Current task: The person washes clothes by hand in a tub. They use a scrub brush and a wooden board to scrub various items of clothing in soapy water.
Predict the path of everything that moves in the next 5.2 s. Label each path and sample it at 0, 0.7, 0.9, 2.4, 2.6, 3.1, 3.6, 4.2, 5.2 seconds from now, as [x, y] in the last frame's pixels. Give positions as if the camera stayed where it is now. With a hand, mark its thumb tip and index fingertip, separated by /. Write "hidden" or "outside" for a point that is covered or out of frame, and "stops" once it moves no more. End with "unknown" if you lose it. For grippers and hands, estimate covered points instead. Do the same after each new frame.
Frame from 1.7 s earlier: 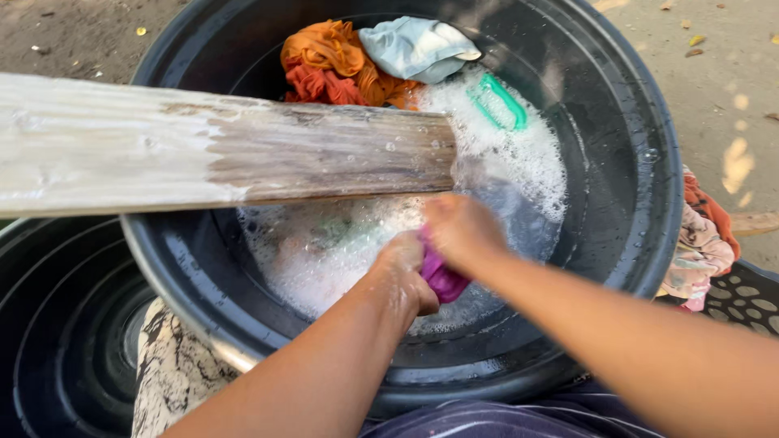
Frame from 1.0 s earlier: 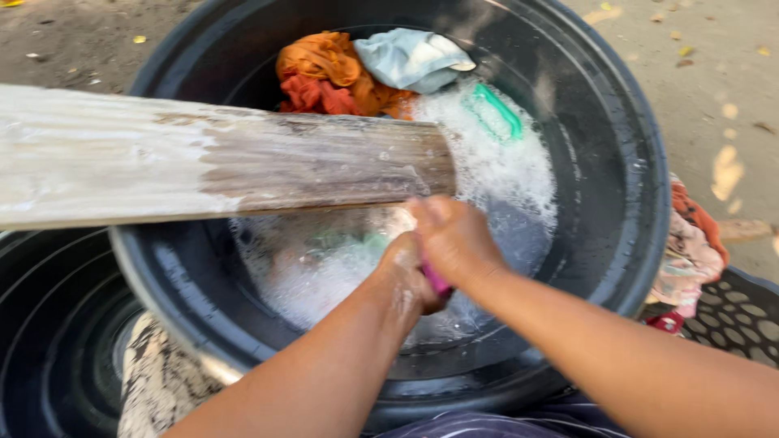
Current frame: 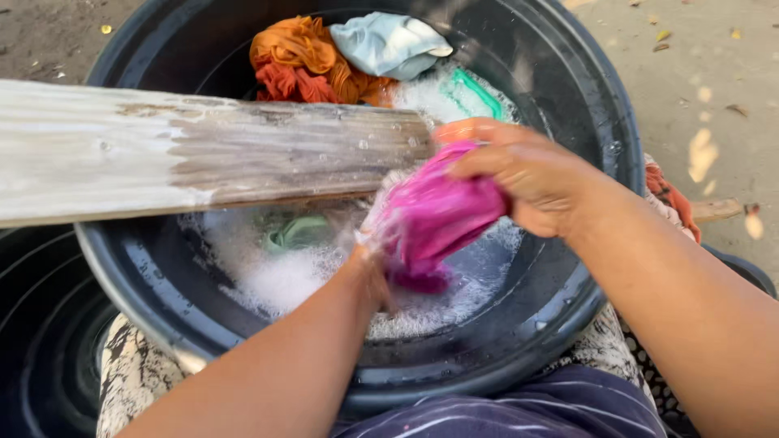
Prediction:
magenta garment: [441, 213] [380, 227] [410, 260] [425, 107] hidden hidden hidden [292, 192] [137, 352]
left hand: [387, 221]/[406, 230] [388, 207]/[413, 219] [394, 244]/[360, 252] [438, 101]/[449, 81] [503, 130]/[510, 143] [472, 319]/[467, 314] [458, 327]/[458, 327] [197, 182]/[196, 159] [393, 264]/[384, 254]
right hand: [451, 172]/[440, 158] [388, 214]/[394, 222] [439, 227]/[465, 219] [429, 100]/[407, 106] [392, 174]/[372, 152] [379, 287]/[374, 305] [372, 310]/[374, 313] [223, 152]/[190, 218] [432, 179]/[414, 181]

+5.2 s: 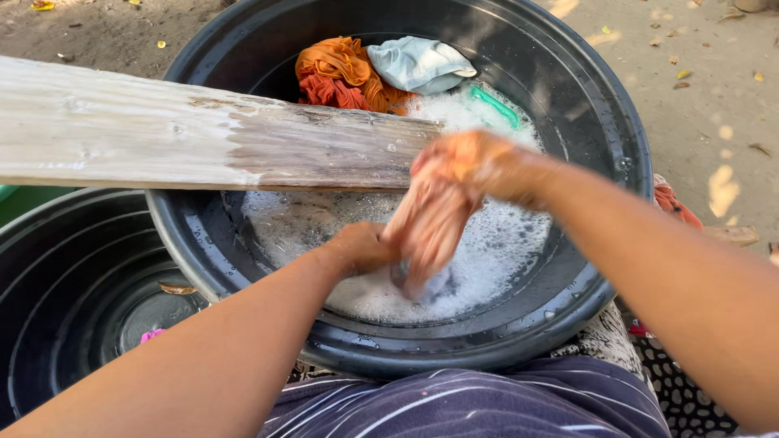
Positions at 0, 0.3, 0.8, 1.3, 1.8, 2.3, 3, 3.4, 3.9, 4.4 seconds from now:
pale peach underwear: [432, 219] [428, 176] [387, 163] [391, 169] [415, 118] [395, 150] [396, 164] [382, 172] [376, 167] [415, 158]
green scrub brush: [495, 107] [495, 107] [495, 107] [495, 107] [495, 107] [495, 107] [450, 119] [430, 116] [429, 115] [372, 122]
left hand: [402, 253]/[393, 245] [368, 170]/[379, 165] [309, 88]/[303, 64] [345, 136]/[318, 131] [350, 23]/[363, 24] [344, 171]/[342, 169] [360, 157]/[346, 147] [319, 159]/[327, 158] [323, 168]/[333, 165] [328, 176]/[338, 172]
right hand: [440, 174]/[424, 177] [493, 105]/[486, 115] [468, 102]/[468, 105] [439, 152]/[452, 149] [468, 112]/[462, 104] [501, 149]/[503, 138] [444, 159]/[463, 156] [423, 149]/[446, 149] [422, 156]/[447, 149] [383, 178]/[406, 162]

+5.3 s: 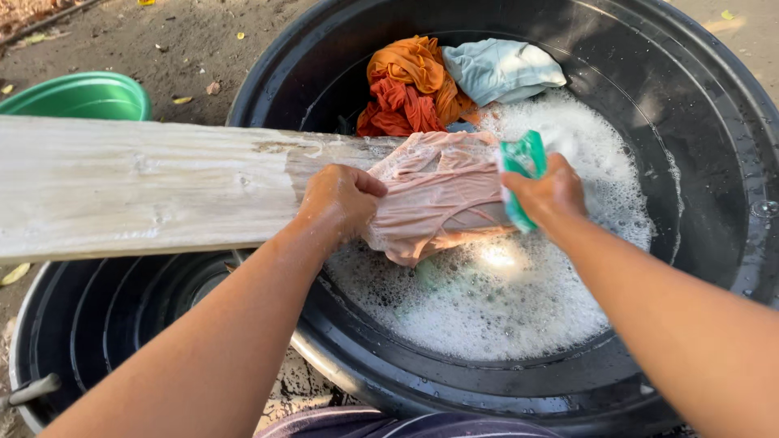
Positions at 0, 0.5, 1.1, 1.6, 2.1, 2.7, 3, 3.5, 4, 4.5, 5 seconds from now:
pale peach underwear: [438, 192] [447, 187] [437, 193] [446, 186] [445, 187] [443, 172] [473, 181] [482, 178] [520, 205] [503, 235] [633, 196]
green scrub brush: [523, 173] [611, 186] [507, 177] [597, 193] [529, 174] [520, 152] [579, 151] [578, 143] [737, 282] outside outside
left hand: [370, 205]/[383, 195] [370, 197]/[379, 187] [363, 204]/[379, 188] [370, 195]/[380, 183] [383, 196]/[389, 176] [422, 195]/[436, 166] [429, 192]/[440, 174] [423, 238]/[428, 226] [545, 307]/[529, 306] [561, 310]/[561, 318] [613, 60]/[705, 98]
right hand: [493, 176]/[525, 169] [578, 186]/[614, 182] [492, 178]/[526, 165] [568, 188]/[599, 185] [500, 177]/[530, 159] [481, 190]/[511, 145] [534, 174]/[559, 156] [531, 192]/[541, 144] [591, 243]/[588, 236] [605, 251]/[609, 214] [583, 248]/[576, 227]

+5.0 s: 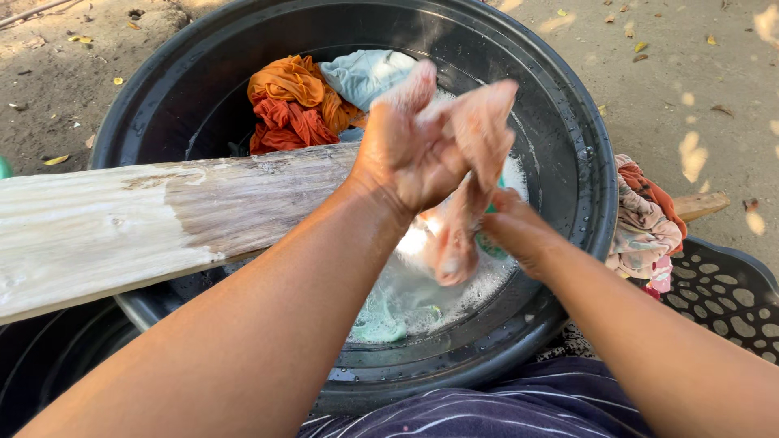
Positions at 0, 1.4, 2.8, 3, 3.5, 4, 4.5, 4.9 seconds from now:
pale peach underwear: [469, 170] [376, 149] [387, 168] [365, 190] [346, 197] [391, 177] [359, 197] [358, 202]
green scrub brush: [491, 225] [489, 140] [334, 184] [428, 169] [389, 163] [338, 189] [416, 178] [410, 178]
left hand: [422, 69]/[493, 89] [323, 114]/[321, 130] [319, 210]/[316, 199] [305, 211]/[307, 207] [307, 193]/[311, 172] [305, 176]/[312, 185] [291, 202]/[292, 182] [294, 206]/[288, 194]
right hand: [460, 225]/[456, 210] [462, 157]/[481, 132] [356, 212]/[370, 153] [413, 177]/[440, 131] [386, 180]/[410, 128] [360, 206]/[373, 148] [400, 187]/[416, 145] [406, 193]/[424, 138]

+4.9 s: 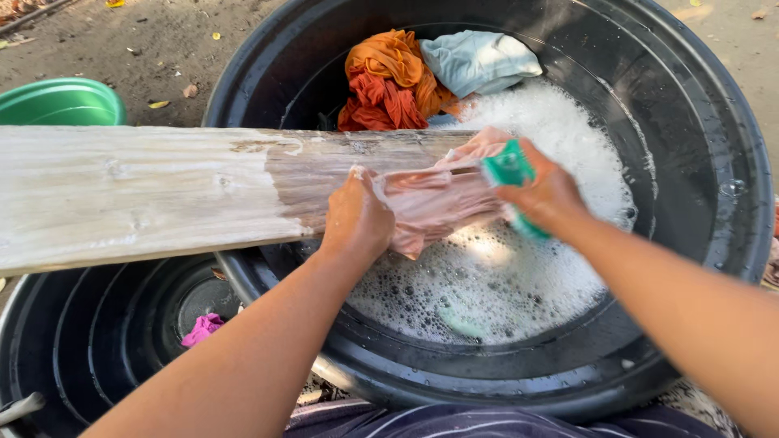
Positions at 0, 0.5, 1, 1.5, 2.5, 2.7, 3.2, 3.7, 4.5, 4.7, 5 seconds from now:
pale peach underwear: [441, 197] [491, 243] [474, 254] [491, 291] [449, 249] [474, 274] [404, 271] [469, 290] [474, 302] [476, 309] [468, 283]
green scrub brush: [514, 183] [551, 160] stops
left hand: [374, 192]/[368, 178] [494, 317]/[506, 298] [432, 240]/[453, 252] [480, 231]/[507, 239] unknown
right hand: [492, 192]/[521, 134] [514, 205]/[500, 165] [491, 226]/[485, 218] [474, 208]/[475, 230] [445, 236]/[455, 239] [472, 236]/[484, 237] [422, 270]/[418, 250] [467, 242]/[485, 252] [449, 226]/[460, 247] [455, 220]/[465, 250] [472, 240]/[492, 212]

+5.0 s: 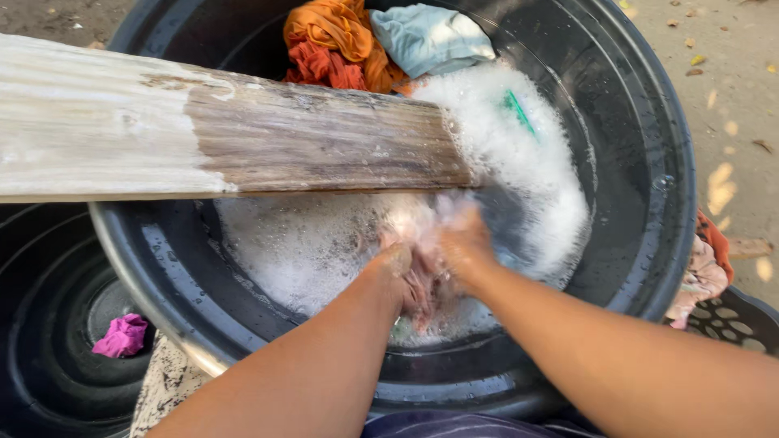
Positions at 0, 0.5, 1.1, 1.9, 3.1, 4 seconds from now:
pale peach underwear: [421, 270] [431, 317] [366, 248] [435, 245] [434, 265] [421, 271]
right hand: [427, 226]/[446, 199] [390, 206]/[401, 234] [369, 243]/[386, 231] [457, 197]/[457, 215] [455, 195]/[450, 198] [453, 243]/[457, 244]

